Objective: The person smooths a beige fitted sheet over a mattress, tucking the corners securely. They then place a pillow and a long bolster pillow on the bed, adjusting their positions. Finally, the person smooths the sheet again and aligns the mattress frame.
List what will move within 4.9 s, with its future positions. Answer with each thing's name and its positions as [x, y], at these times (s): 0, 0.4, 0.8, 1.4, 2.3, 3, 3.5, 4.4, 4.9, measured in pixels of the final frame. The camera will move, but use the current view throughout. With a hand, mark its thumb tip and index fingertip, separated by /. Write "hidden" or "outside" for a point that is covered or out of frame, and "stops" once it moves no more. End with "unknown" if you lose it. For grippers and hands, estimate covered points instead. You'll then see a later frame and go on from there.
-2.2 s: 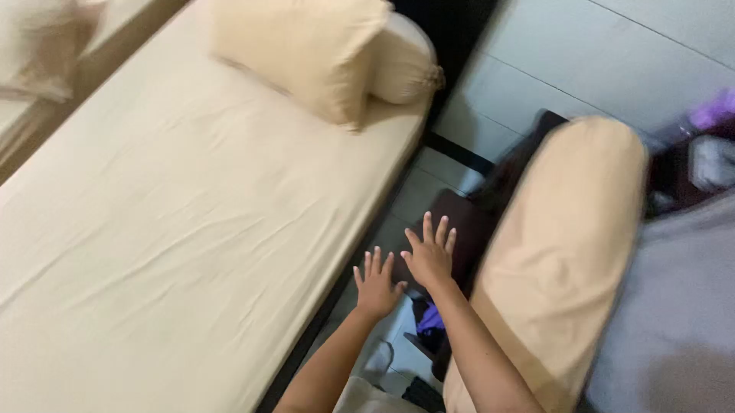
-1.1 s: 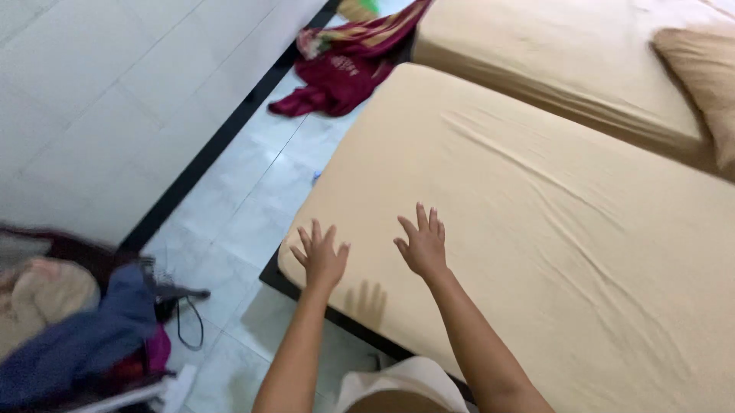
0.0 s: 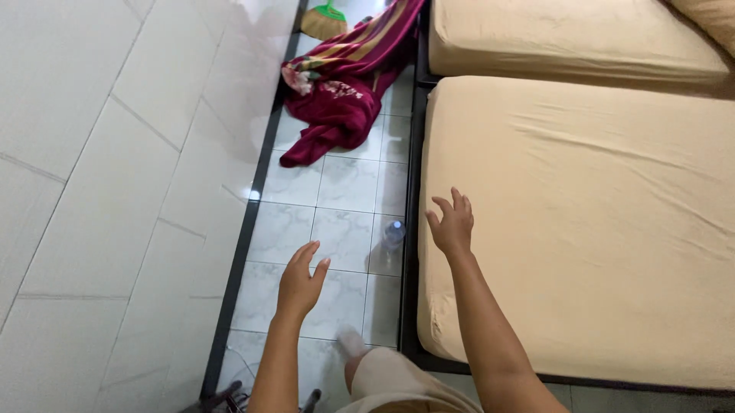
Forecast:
maroon floral blanket: [342, 92] [342, 92] [342, 92] [342, 92] [342, 92] outside stops
left hand: [327, 262]/[318, 244] [345, 127]/[341, 117] [348, 20]/[347, 15] outside outside outside outside outside outside
right hand: [428, 214]/[434, 202] [440, 123]/[449, 117] [440, 26]/[448, 20] outside outside outside outside outside outside

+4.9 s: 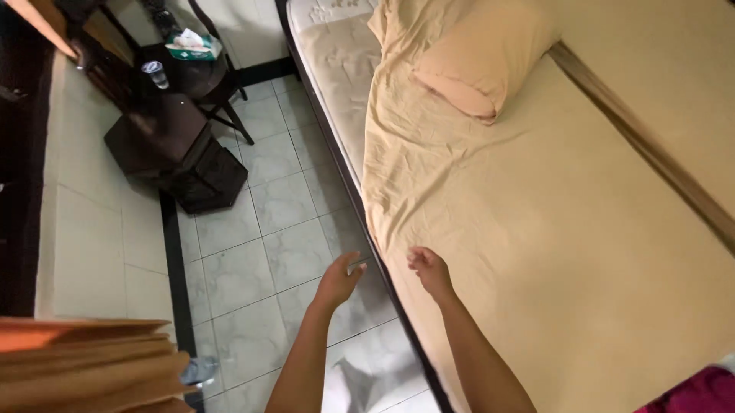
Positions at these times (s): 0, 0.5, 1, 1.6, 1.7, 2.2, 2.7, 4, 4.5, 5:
beige fitted sheet: [540, 229] [540, 229] [540, 229] [540, 229] [540, 229] [412, 53] [372, 6] [362, 6] [369, 20] [378, 47]
left hand: [362, 268]/[358, 256] [302, 194]/[307, 184] [294, 71]/[297, 70] [298, 22]/[303, 28] [305, 24]/[311, 30] [327, 39]/[333, 45] [327, 39]/[332, 42] [326, 3]/[327, 1] [359, 6]/[363, 14] [323, 32]/[321, 32]
right hand: [412, 259]/[410, 252] [391, 180]/[393, 174] [349, 67]/[350, 64] [330, 37]/[332, 37] [332, 38]/[335, 37] [367, 65]/[375, 71] outside [330, 11]/[338, 14] [367, 16]/[366, 18] [312, 36]/[322, 29]

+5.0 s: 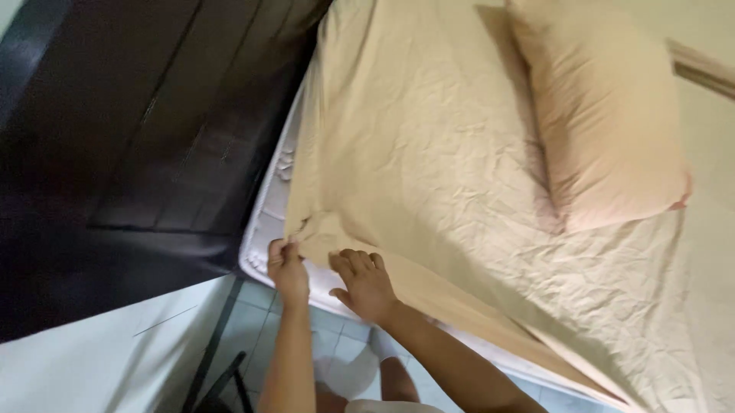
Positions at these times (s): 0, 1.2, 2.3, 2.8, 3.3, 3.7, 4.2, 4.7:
beige fitted sheet: [482, 218] [465, 228] [462, 203] [467, 206] [455, 194] [464, 187] [473, 177] [477, 149]
left hand: [293, 240]/[292, 245] [274, 273]/[273, 279] [287, 262]/[279, 249] [271, 281]/[263, 274] [261, 243]/[271, 241] [272, 245]/[272, 253] [242, 247]/[252, 257] [315, 161]/[305, 153]
right hand: [333, 292]/[332, 262] [315, 319]/[312, 288] [316, 285]/[316, 267] [327, 289]/[325, 273] [284, 254]/[299, 245] [268, 252]/[272, 259] [347, 231]/[348, 226] [361, 126]/[362, 131]

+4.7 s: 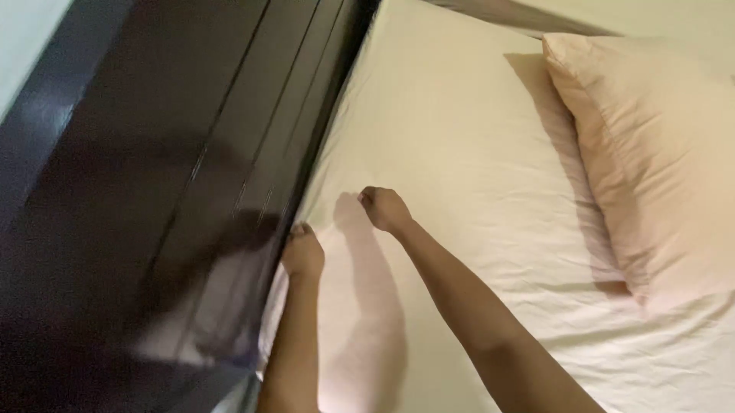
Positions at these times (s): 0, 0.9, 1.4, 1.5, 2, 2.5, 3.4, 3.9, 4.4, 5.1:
beige fitted sheet: [482, 206] [475, 248] [491, 313] stops
beige pillow: [655, 161] [655, 161] [655, 161] [655, 161] [655, 161] [655, 161] [734, 210] [677, 324] [599, 297] [720, 343]
left hand: [316, 238]/[305, 230] [304, 252]/[285, 247] [378, 291]/[360, 256] [424, 322]/[417, 282] [588, 319]/[561, 303] outside [463, 301]/[463, 295] [623, 310]/[597, 263] [574, 325]/[545, 286] outside/[592, 408]
right hand: [360, 201]/[361, 204] [293, 200]/[295, 177] [438, 278]/[453, 254] [464, 305]/[474, 280] outside [675, 406]/[679, 381] [666, 249]/[658, 247] outside [610, 348]/[623, 332] outside

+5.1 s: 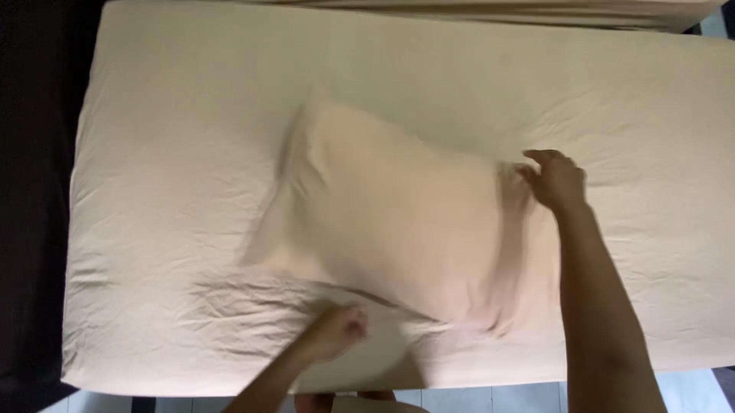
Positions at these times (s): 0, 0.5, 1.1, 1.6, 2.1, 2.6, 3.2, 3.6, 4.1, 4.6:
beige pillow: [396, 218] [433, 219] [414, 234] [419, 229] [170, 200] [185, 197] [168, 227] [168, 227] hidden hidden
left hand: [365, 328]/[366, 310] [310, 251]/[309, 258] [358, 220]/[346, 196] [321, 199]/[306, 199] [93, 341]/[123, 332] [188, 283]/[146, 274] [312, 279]/[286, 246] [488, 339]/[478, 310] [695, 362]/[674, 325] outside
right hand: [514, 169]/[519, 159] [412, 193]/[418, 170] [361, 254]/[364, 227] [545, 252]/[551, 263] [351, 80]/[359, 97] [211, 240]/[219, 206] [386, 275]/[403, 251] [566, 376]/[572, 352] outside outside

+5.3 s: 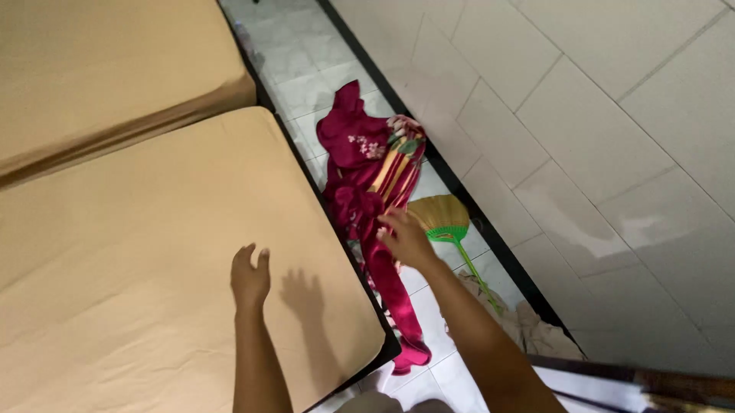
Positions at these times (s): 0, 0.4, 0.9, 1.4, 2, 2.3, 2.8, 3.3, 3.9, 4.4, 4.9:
left hand: [266, 257]/[255, 253] [292, 207]/[281, 207] [313, 147]/[299, 155] [287, 66]/[275, 72] outside outside outside outside outside outside outside
right hand: [379, 241]/[378, 223] [390, 177]/[389, 165] [384, 77]/[380, 68] [340, 11]/[337, 3] outside outside outside outside outside outside outside

